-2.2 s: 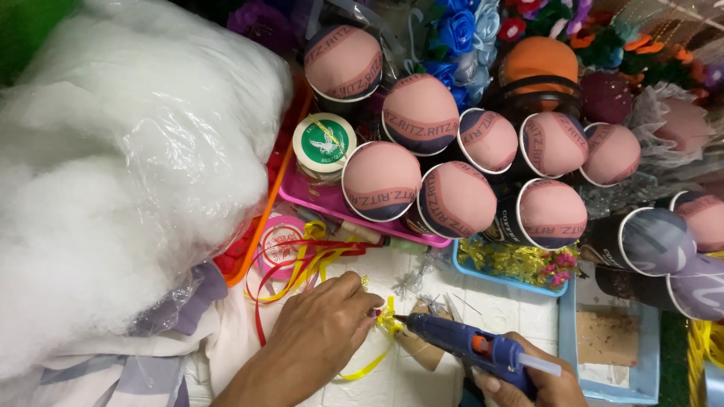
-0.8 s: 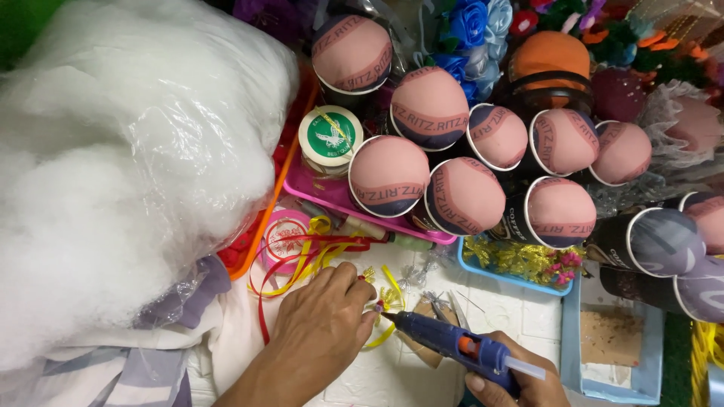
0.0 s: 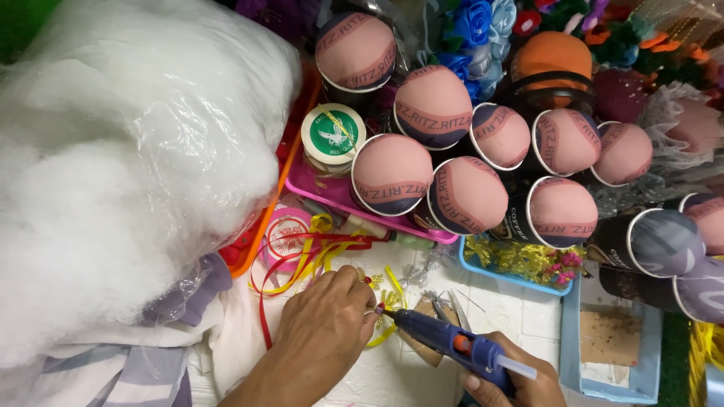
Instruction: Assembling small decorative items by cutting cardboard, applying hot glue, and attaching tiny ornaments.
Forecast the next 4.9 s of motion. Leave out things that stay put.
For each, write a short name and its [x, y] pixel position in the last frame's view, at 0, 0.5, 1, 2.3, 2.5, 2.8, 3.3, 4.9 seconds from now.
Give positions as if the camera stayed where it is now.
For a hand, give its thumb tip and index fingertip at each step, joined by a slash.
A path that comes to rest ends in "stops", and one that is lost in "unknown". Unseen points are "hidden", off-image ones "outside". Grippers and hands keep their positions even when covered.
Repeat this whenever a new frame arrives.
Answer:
blue hot glue gun: [450, 343] [450, 344] [451, 345] [449, 348] [447, 351] [445, 359] [454, 360] [517, 353]
small gold ornament with red bead: [386, 302] [386, 303] [386, 303] [388, 304] [388, 304] [389, 304] [390, 305] [408, 300]
left hand: [377, 317]/[365, 305] [377, 315]/[367, 308] [376, 317]/[366, 309] [379, 316]/[367, 311] [378, 313]/[367, 311] [378, 315]/[368, 311] [376, 311]/[368, 311] [392, 307]/[391, 306]
right hand: [464, 371]/[467, 361] [463, 374]/[471, 366] [464, 376]/[472, 370] [463, 378]/[467, 362] [460, 381]/[464, 365] [457, 390]/[459, 355] [464, 387]/[467, 361] [589, 377]/[566, 367]

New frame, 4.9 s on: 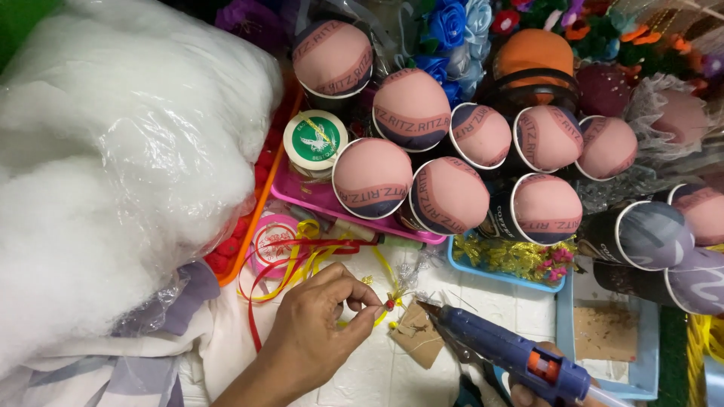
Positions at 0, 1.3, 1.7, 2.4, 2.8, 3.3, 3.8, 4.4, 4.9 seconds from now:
blue hot glue gun: [509, 352] [479, 355] [480, 354] [496, 350] [491, 354] stops
small gold ornament with red bead: [391, 302] [389, 309] [390, 310] [390, 316] stops
left hand: [375, 309]/[375, 309] [370, 318]/[368, 321] [366, 315]/[365, 322] [373, 325]/[371, 325] [373, 325]/[370, 327] [371, 327]/[369, 327] [370, 326]/[367, 326] [374, 329]/[368, 332] [371, 331]/[367, 334]
right hand: [581, 374]/[558, 364] [504, 380]/[489, 357] [513, 360]/[491, 357] [531, 373]/[493, 356] [533, 383]/[489, 358] [504, 390]/[497, 382] [493, 386]/[499, 384] stops

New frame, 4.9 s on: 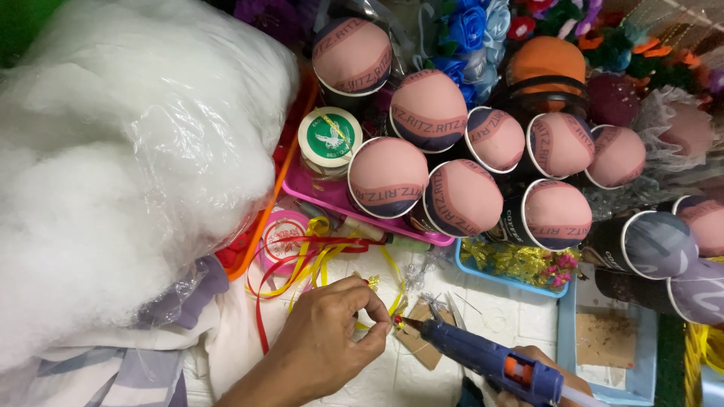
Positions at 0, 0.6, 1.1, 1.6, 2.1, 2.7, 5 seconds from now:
small gold ornament with red bead: [398, 318] [399, 319] [399, 319] [399, 318] [400, 318] [398, 319] [371, 297]
left hand: [381, 328]/[377, 332] [383, 328]/[380, 332] [384, 330]/[379, 331] [384, 330]/[381, 331] [384, 327]/[381, 331] [384, 328]/[380, 332] [357, 292]/[356, 285]
right hand: [497, 388]/[501, 383] [495, 389]/[497, 383] [492, 384]/[502, 383] [513, 387]/[479, 368] [543, 392]/[496, 370] [494, 387]/[501, 385] unknown

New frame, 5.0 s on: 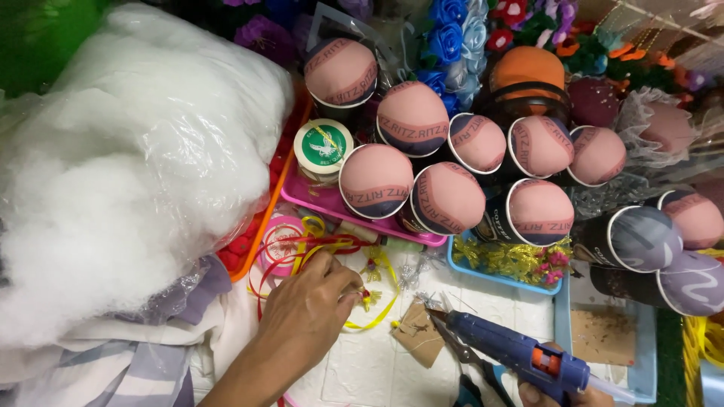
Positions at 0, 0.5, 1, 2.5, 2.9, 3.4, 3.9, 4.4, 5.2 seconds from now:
blue hot glue gun: hidden hidden [498, 355] [482, 361] [482, 360] [484, 361] [483, 362] [486, 361] [491, 363]
small gold ornament with red bead: [369, 297] [371, 308] [380, 304] [389, 309] stops
left hand: [355, 293]/[355, 287] [368, 318]/[359, 302] [367, 309]/[366, 307] [380, 316]/[385, 308] stops

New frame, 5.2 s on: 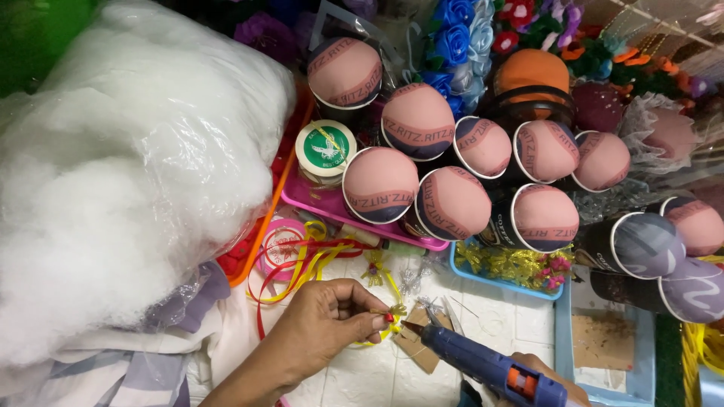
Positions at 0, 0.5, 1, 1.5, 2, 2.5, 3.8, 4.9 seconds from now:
right hand: [493, 397]/[496, 388] [493, 406]/[500, 392] [495, 402]/[496, 387] [487, 399]/[482, 382] [488, 402]/[483, 383] [503, 385]/[494, 377] [506, 387]/[499, 372] [492, 397]/[493, 386]

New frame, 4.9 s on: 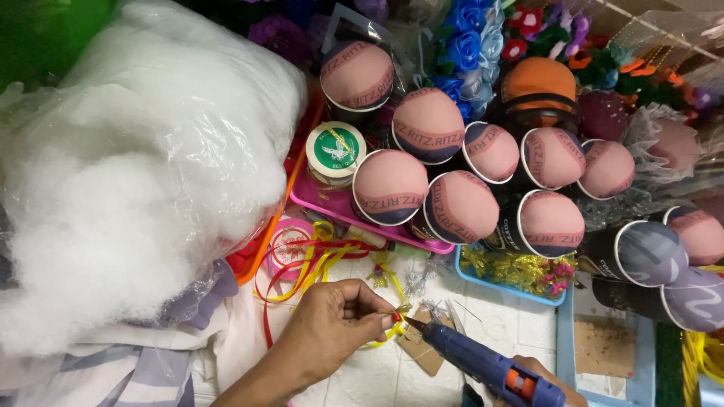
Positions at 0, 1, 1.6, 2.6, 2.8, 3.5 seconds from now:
left hand: [389, 320]/[391, 313] [390, 320]/[391, 314] [393, 321]/[392, 316] [392, 314]/[393, 305] [393, 316]/[394, 312] [391, 304]/[387, 310]
right hand: [492, 401]/[493, 389] [497, 391]/[492, 383] [494, 402]/[491, 390] [503, 394]/[501, 382] [490, 400]/[493, 382] [524, 381]/[500, 364]

